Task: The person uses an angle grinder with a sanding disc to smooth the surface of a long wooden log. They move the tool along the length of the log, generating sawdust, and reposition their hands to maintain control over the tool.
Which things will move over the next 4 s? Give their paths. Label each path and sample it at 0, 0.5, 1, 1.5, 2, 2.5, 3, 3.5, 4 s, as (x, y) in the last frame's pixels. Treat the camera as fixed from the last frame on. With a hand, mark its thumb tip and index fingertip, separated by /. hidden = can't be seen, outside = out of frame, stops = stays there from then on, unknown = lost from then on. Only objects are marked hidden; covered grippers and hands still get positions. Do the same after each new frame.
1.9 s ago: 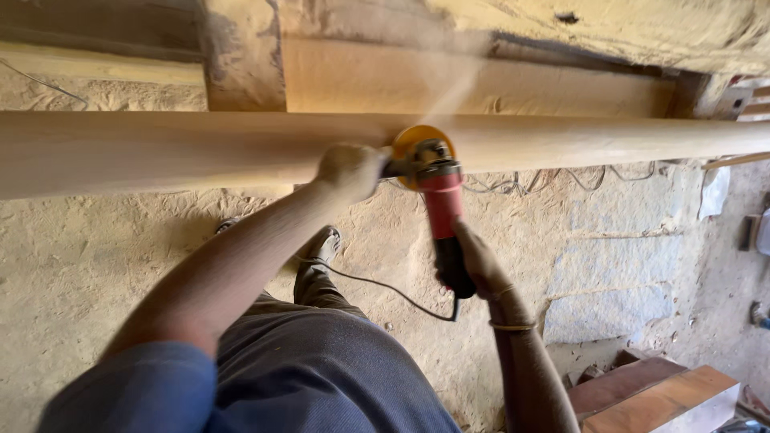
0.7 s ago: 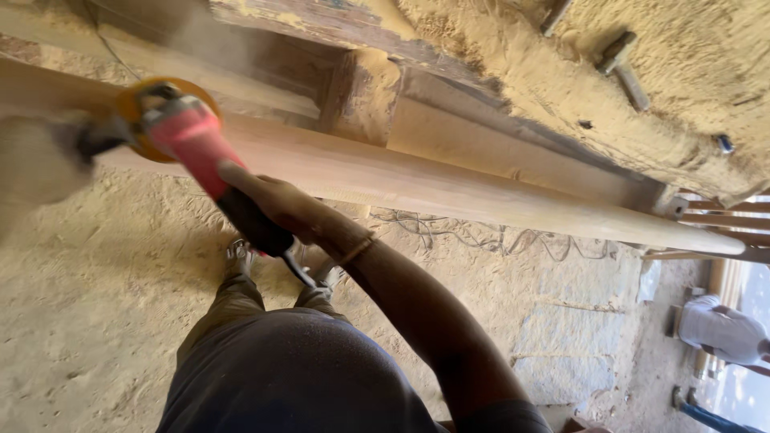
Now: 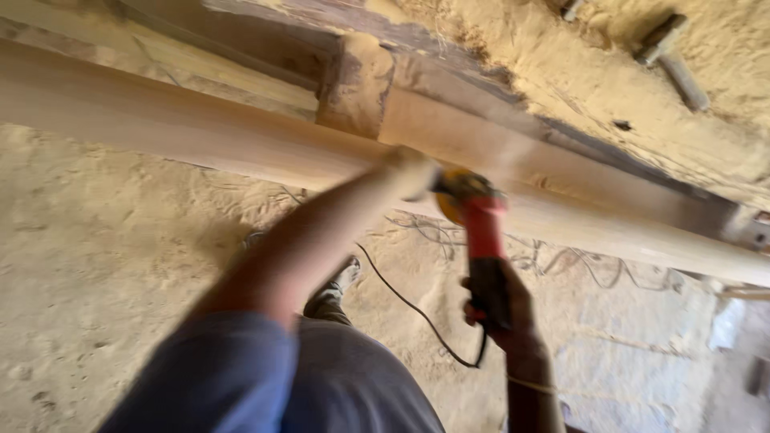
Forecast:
red and black angle grinder with yellow disc: (482, 230) (436, 210) (221, 165) (472, 246) (429, 228) (193, 127) (352, 222) (491, 269) (401, 217)
left hand: (407, 169)/(418, 168) (373, 164)/(369, 167) (142, 169)/(130, 164) (419, 193)/(414, 190) (369, 177)/(361, 184) (108, 137)/(98, 129) (281, 188)/(276, 190) (454, 209)/(439, 218) (343, 169)/(344, 170)
right hand: (508, 261)/(472, 271) (461, 242)/(429, 251) (269, 186)/(254, 189) (492, 283)/(458, 283) (450, 265)/(418, 265) (240, 160)/(238, 152) (370, 261)/(373, 242) (498, 299)/(474, 300) (414, 252)/(401, 250)

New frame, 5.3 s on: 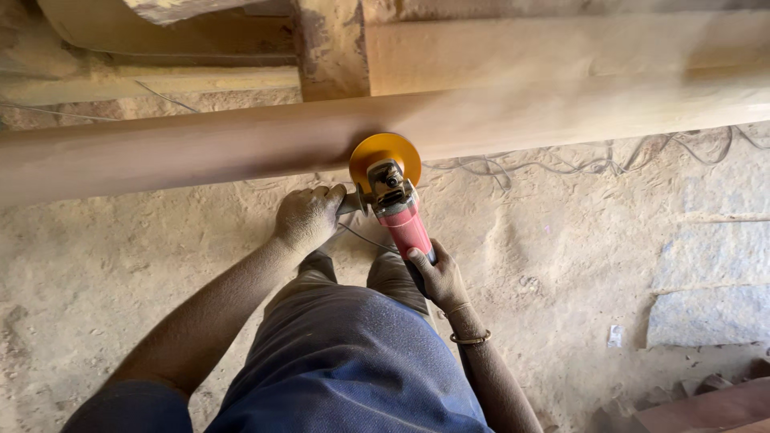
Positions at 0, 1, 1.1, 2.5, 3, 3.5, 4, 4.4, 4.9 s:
red and black angle grinder with yellow disc: (401, 216) (473, 217) (422, 224) (409, 224) (412, 198) (121, 188) (344, 217) (483, 211) (244, 183)
left hand: (335, 212)/(337, 195) (422, 175)/(408, 198) (360, 191)/(358, 193) (348, 191)/(346, 200) (357, 160)/(349, 173) (77, 217)/(76, 228) (284, 205)/(283, 198) (432, 164)/(421, 168) (181, 185)/(177, 200)
right hand: (410, 250)/(416, 243) (483, 243)/(466, 250) (431, 250)/(432, 246) (421, 255)/(421, 262) (428, 225)/(419, 241) (132, 219)/(186, 211) (355, 254)/(370, 249) (492, 240)/(468, 256) (251, 211)/(273, 229)

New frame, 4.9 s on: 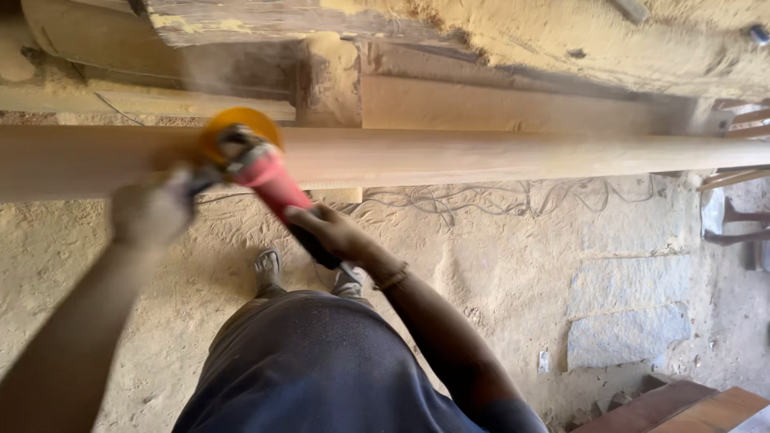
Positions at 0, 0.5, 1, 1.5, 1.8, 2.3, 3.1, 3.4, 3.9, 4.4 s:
red and black angle grinder with yellow disc: (272, 183) (292, 174) (448, 192) (411, 190) (240, 168) (338, 144) (510, 191) (331, 158) (470, 203) (449, 195)
left hand: (188, 178)/(179, 195) (213, 165)/(205, 172) (390, 156)/(386, 164) (344, 156)/(338, 159) (161, 166)/(152, 179) (251, 145)/(275, 136) (454, 156)/(448, 170) (251, 162)/(243, 172) (409, 170)/(414, 167) (390, 164)/(385, 179)
right hand: (293, 214)/(300, 234) (320, 212)/(314, 192) (470, 222)/(454, 225) (433, 220)/(417, 226) (273, 199)/(267, 209) (386, 165)/(365, 186) (538, 221)/(508, 230) (387, 182)/(369, 169) (504, 242)/(486, 226) (478, 233)/(460, 223)

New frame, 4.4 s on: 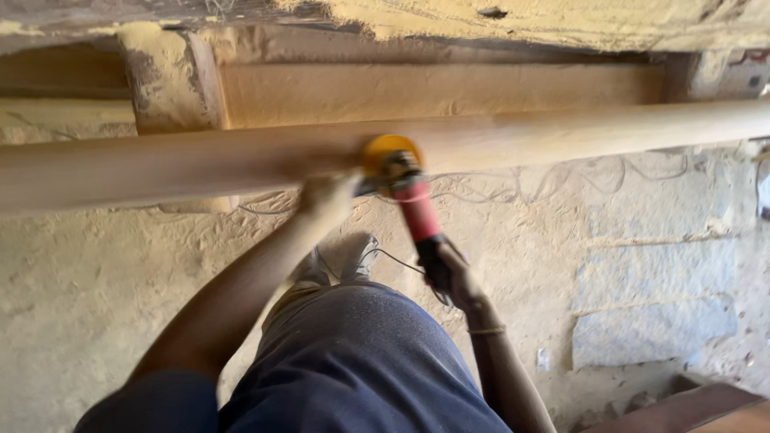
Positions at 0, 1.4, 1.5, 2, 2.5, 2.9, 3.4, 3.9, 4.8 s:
red and black angle grinder with yellow disc: (414, 207) (541, 222) (551, 221) (342, 220) (279, 208) (459, 228) (439, 202) (237, 121) (536, 203)
left hand: (352, 179)/(349, 195) (505, 181)/(489, 200) (520, 180)/(509, 184) (274, 226)/(277, 212) (217, 222)/(213, 224) (404, 189)/(398, 195) (397, 161)/(395, 156) (287, 134)/(284, 129) (470, 171)/(469, 170)
right hand: (443, 245)/(429, 235) (548, 248)/(523, 257) (560, 243)/(531, 253) (358, 246)/(366, 269) (304, 236)/(326, 250) (474, 253)/(460, 272) (448, 222)/(429, 243) unknown

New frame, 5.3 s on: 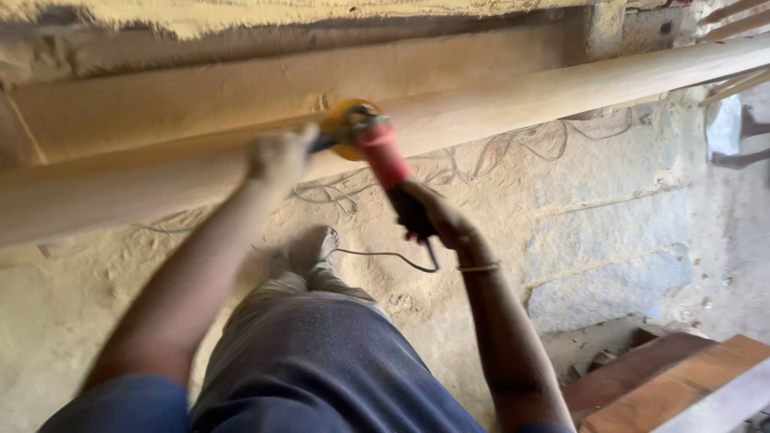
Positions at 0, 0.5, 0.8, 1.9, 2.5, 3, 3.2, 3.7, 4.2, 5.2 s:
red and black angle grinder with yellow disc: (383, 159) (171, 154) (319, 155) (309, 166) (328, 146) (494, 160) (391, 167) (248, 201) (466, 185) (347, 218)
left hand: (309, 143)/(306, 139) (74, 174)/(63, 179) (239, 161)/(240, 158) (228, 183)/(226, 181) (231, 153)/(225, 159) (438, 121)/(429, 128) (317, 156)/(319, 153) (174, 231)/(171, 236) (409, 153)/(401, 167) (292, 228)/(287, 235)
right hand: (408, 182)/(398, 199) (201, 171)/(215, 200) (361, 169)/(353, 210) (363, 178)/(354, 209) (370, 162)/(362, 206) (526, 186)/(496, 211) (432, 185)/(416, 224) (315, 231)/(305, 227) (480, 217)/(470, 226) (369, 245)/(380, 238)

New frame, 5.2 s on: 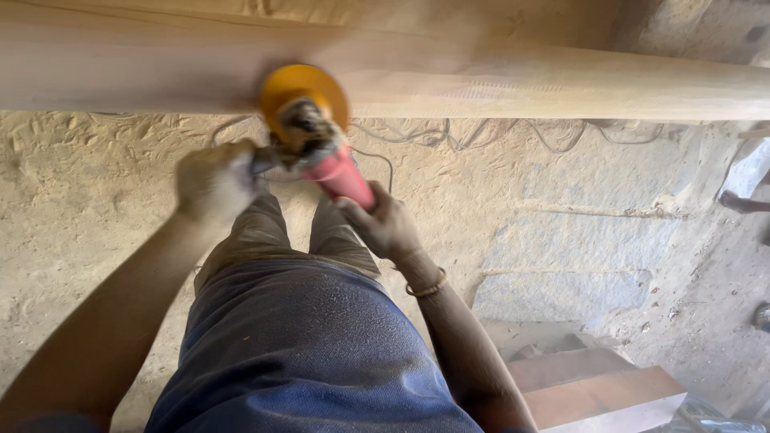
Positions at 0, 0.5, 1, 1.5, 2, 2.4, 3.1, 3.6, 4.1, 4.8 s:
red and black angle grinder with yellow disc: (328, 162) (497, 179) (521, 178) (309, 122) (371, 127) (530, 165) (544, 132) (307, 87) (428, 121) (533, 127)
left hand: (261, 152)/(254, 158) (440, 126)/(430, 123) (472, 121)/(455, 135) (220, 103)/(218, 102) (282, 107)/(280, 99) (454, 127)/(455, 127) (464, 90)/(462, 88) (211, 85)/(201, 106) (343, 99)/(338, 90) (467, 72)/(468, 70)
right hand: (342, 202)/(361, 196) (503, 202)/(486, 205) (527, 197)/(507, 206) (312, 154)/(327, 170) (381, 155)/(384, 176) (548, 182)/(525, 202) (569, 143)/(542, 173) (327, 104)/(337, 135) (454, 125)/(425, 162) (559, 130)/(525, 166)

